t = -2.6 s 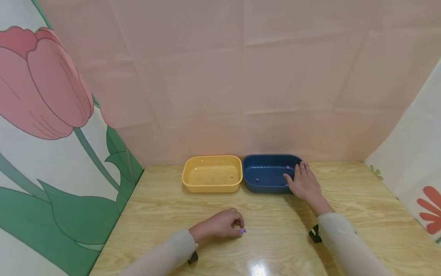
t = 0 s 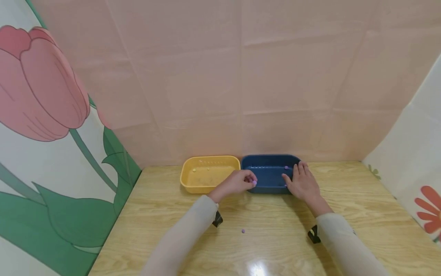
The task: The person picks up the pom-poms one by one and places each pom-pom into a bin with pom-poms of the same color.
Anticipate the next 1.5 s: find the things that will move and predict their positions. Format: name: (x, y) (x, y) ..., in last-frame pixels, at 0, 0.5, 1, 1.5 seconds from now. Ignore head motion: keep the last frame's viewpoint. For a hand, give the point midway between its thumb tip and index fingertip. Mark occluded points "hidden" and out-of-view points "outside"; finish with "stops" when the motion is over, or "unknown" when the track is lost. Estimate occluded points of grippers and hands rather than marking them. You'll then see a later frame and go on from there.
larger purple pom-pom: (254, 182) (257, 172) (260, 169) (256, 184)
left hand: (264, 184) (267, 174) (270, 170) unknown

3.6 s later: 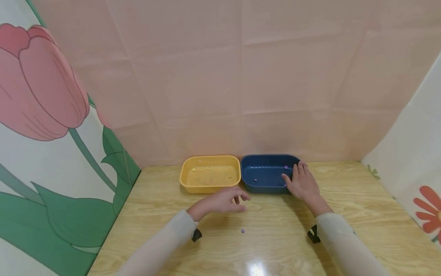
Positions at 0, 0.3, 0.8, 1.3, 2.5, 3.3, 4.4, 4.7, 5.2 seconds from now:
small purple pom-pom: (243, 231) (243, 231) (243, 231) (243, 231) (243, 232) hidden hidden hidden (264, 176)
left hand: (257, 206) (254, 216) (253, 227) (252, 232) (253, 234) (253, 233) (269, 194) (271, 185) (275, 177)

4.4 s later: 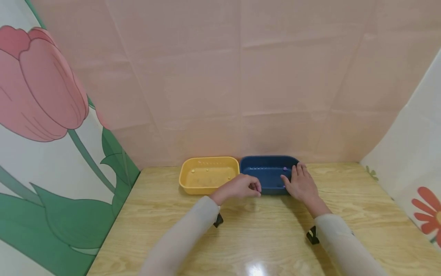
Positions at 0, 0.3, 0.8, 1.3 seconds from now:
left hand: (268, 194) (270, 186) (274, 178) unknown

